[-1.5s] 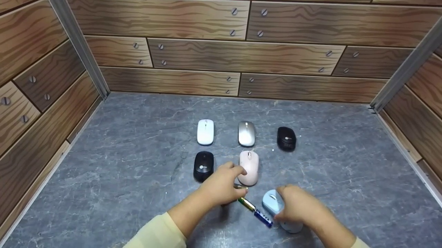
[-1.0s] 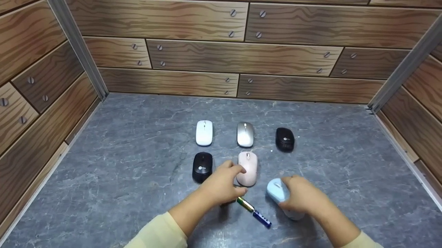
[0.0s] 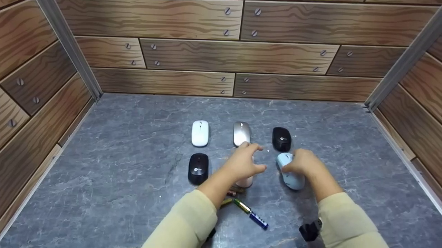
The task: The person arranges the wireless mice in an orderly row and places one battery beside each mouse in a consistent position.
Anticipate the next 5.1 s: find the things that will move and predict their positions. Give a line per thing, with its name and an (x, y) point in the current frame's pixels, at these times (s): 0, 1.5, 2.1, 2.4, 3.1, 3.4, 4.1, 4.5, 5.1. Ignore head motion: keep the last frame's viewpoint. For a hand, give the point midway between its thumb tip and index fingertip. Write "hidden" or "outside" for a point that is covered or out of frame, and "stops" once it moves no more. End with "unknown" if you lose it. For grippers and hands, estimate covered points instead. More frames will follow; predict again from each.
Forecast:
blue battery: (258, 220) (258, 220) (258, 220) (258, 220) (259, 220) (261, 212) (263, 203) stops
left hand: (270, 160) (260, 161) (245, 165) (245, 169) (245, 175) (245, 176) (245, 176) (246, 177) (247, 180)
right hand: (292, 168) (291, 165) (279, 162) (270, 178) (263, 215) (264, 211) (264, 201) (268, 206) (271, 207)

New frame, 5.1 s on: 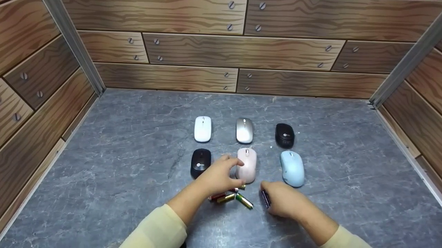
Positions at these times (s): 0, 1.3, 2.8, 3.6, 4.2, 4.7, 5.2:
blue battery: (266, 199) (293, 145) (296, 136) stops
left hand: (250, 176) (265, 149) (268, 148) (266, 147) (256, 145) (246, 151) (244, 165)
right hand: (274, 203) (297, 149) (299, 140) unknown

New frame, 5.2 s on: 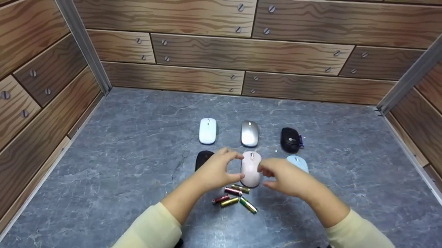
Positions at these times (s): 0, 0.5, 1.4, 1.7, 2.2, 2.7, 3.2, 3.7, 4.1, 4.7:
green and gold battery: (249, 205) (249, 205) (249, 209) (250, 210) (253, 212) (255, 210) (258, 192) (261, 161) (264, 140) (260, 140)
left hand: (249, 169) (247, 179) (247, 182) (247, 182) (248, 183) (247, 183) (243, 177) (241, 158) (243, 148) (239, 143)
right hand: (267, 181) (258, 197) (257, 209) (258, 211) (261, 214) (262, 212) (264, 196) (266, 164) (269, 144) (266, 147)

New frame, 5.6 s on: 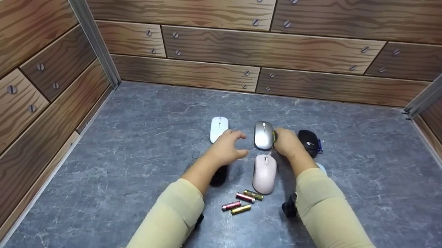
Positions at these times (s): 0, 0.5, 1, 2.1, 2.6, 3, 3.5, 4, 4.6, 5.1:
gold battery: (241, 209) (241, 209) (241, 209) (241, 209) (240, 210) (242, 218) (252, 212) stops
left hand: (253, 147) (253, 148) (248, 150) (247, 173) (246, 176) stops
right hand: (280, 143) (281, 142) (279, 143) (256, 192) (254, 209) (256, 217) (255, 211) (258, 215) stops

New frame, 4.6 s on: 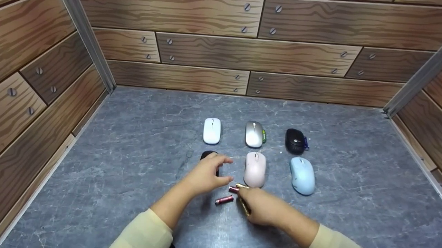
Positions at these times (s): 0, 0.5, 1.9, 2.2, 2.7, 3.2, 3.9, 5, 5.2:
gold battery: (244, 207) (245, 208) (230, 157) (226, 145) (223, 146) (222, 137) stops
left hand: (239, 172) (239, 172) (218, 155) (212, 147) (209, 146) (209, 145) (209, 144) (218, 155) (221, 162)
right hand: (250, 206) (251, 208) (236, 162) (232, 150) (230, 150) (231, 144) (231, 135) (235, 157) (239, 169)

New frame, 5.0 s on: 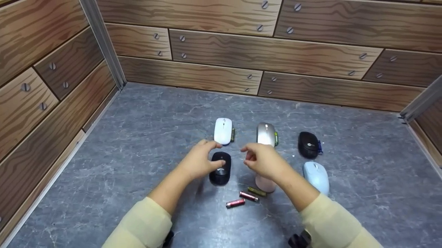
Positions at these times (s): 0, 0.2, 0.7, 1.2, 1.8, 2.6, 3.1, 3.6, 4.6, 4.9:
red battery: (235, 203) (235, 203) (235, 203) (235, 204) (234, 205) (242, 215) (242, 213) (242, 193) (234, 166) (234, 167)
left hand: (230, 157) (233, 165) (235, 174) (236, 176) (237, 176) (237, 177) (237, 177) (234, 175) (222, 160) (223, 161)
right hand: (248, 160) (252, 172) (248, 191) (241, 205) (240, 209) (251, 219) (251, 218) (249, 200) (240, 173) (239, 174)

